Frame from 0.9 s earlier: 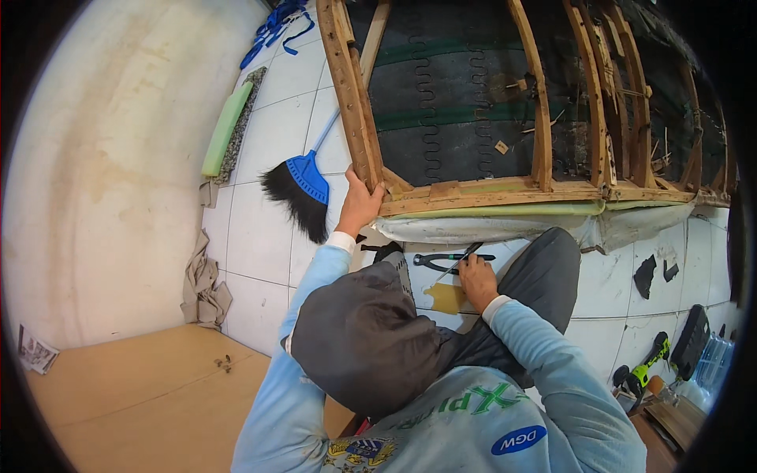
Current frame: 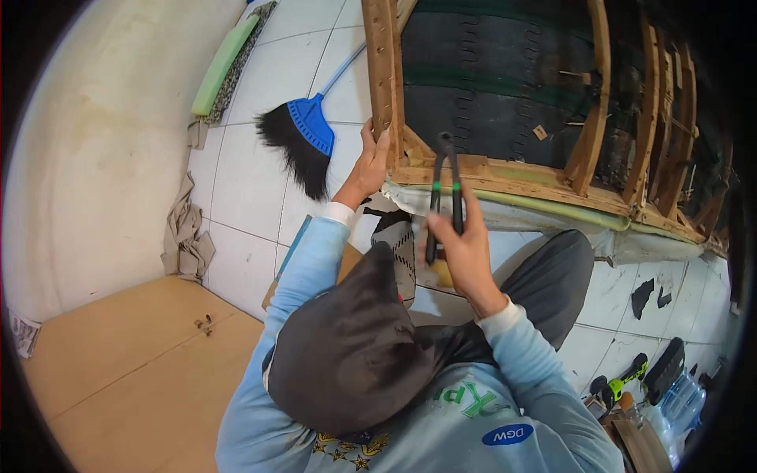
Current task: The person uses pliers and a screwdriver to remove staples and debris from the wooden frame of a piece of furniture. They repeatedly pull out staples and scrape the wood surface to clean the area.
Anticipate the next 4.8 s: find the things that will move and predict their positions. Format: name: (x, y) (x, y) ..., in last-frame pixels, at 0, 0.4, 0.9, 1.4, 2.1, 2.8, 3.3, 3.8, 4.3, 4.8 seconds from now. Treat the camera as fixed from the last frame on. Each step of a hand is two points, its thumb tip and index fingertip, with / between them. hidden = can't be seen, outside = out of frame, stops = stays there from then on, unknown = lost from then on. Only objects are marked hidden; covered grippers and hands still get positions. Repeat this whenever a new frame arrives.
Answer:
black pliers with green bands: (446, 189) (407, 170) (443, 132) (433, 146) (403, 158) (407, 156) (433, 240) (421, 239) stops
black-handled screwdriver: hidden hidden hidden hidden hidden hidden hidden hidden (452, 279) (462, 226)
left hand: (383, 131)/(374, 116) (384, 136)/(373, 120) (385, 135)/(375, 119) (383, 136)/(376, 120) (383, 135)/(375, 120) (384, 136)/(376, 121) (392, 161)/(376, 165) (382, 161)/(369, 172) (377, 163)/(370, 164) (378, 160)/(370, 163)
right hand: (430, 223)/(457, 185) (403, 205)/(431, 181) (430, 173)/(462, 153) (425, 173)/(451, 158) (395, 191)/(421, 167) (393, 196)/(421, 169) (467, 280)/(466, 253) (491, 237)/(496, 218) (470, 285)/(471, 268) (466, 248)/(471, 240)

